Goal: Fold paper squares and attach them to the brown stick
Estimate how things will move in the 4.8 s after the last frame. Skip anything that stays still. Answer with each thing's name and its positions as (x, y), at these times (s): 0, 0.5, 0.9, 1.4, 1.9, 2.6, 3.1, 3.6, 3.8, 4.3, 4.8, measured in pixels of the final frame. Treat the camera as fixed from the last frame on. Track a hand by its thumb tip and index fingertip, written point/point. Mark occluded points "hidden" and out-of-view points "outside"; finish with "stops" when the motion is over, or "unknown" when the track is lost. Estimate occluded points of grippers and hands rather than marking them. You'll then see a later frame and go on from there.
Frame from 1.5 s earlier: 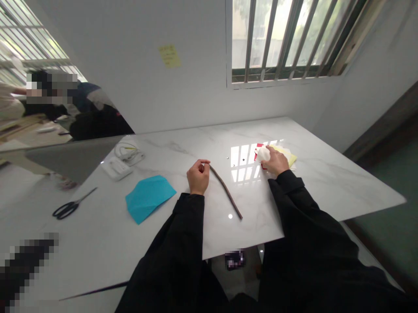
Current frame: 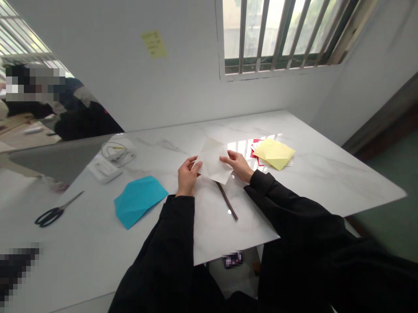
white paper square: (215, 161) (216, 158) (218, 159) (216, 163) (215, 167) (214, 167) (214, 165) (215, 166) (216, 166) (225, 155) (223, 154)
left hand: (203, 162)/(199, 157) (201, 158)/(206, 155) (208, 160)/(210, 156) (215, 167)/(211, 158) (215, 167)/(210, 159) (214, 167)/(210, 159) (214, 166)/(210, 159) (216, 166)/(212, 159) (217, 167)/(212, 160) (213, 170)/(206, 149) (224, 169)/(221, 167)
right hand: (220, 157)/(219, 154) (223, 156)/(222, 154) (221, 160)/(220, 156) (219, 162)/(218, 158) (217, 166)/(216, 162) (217, 166)/(215, 162) (216, 166)/(216, 161) (216, 166)/(216, 162) (216, 167)/(216, 162) (224, 156)/(225, 152) (222, 160)/(222, 156)

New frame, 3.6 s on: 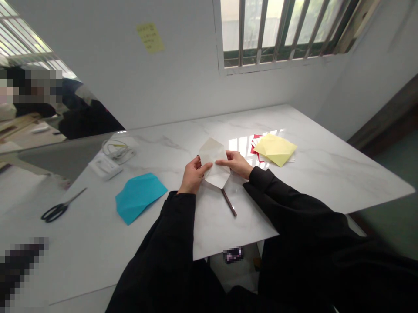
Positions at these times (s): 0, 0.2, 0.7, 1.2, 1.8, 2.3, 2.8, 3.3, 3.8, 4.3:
white paper square: (214, 163) (215, 163) (224, 151) (222, 150) (220, 151) (221, 152) (220, 153) (219, 155) (215, 153) (214, 153)
left hand: (214, 163)/(210, 156) (215, 163)/(211, 156) (211, 166)/(205, 145) (222, 166)/(220, 164) (222, 166)/(213, 169) (220, 163)/(211, 167) (221, 164)/(215, 167) (219, 165)/(210, 151) (214, 164)/(200, 148) (213, 163)/(201, 149)
right hand: (215, 163)/(215, 158) (215, 163)/(215, 158) (223, 152)/(224, 148) (221, 156)/(221, 152) (220, 157)/(220, 154) (221, 157)/(220, 155) (219, 158)/(219, 156) stops

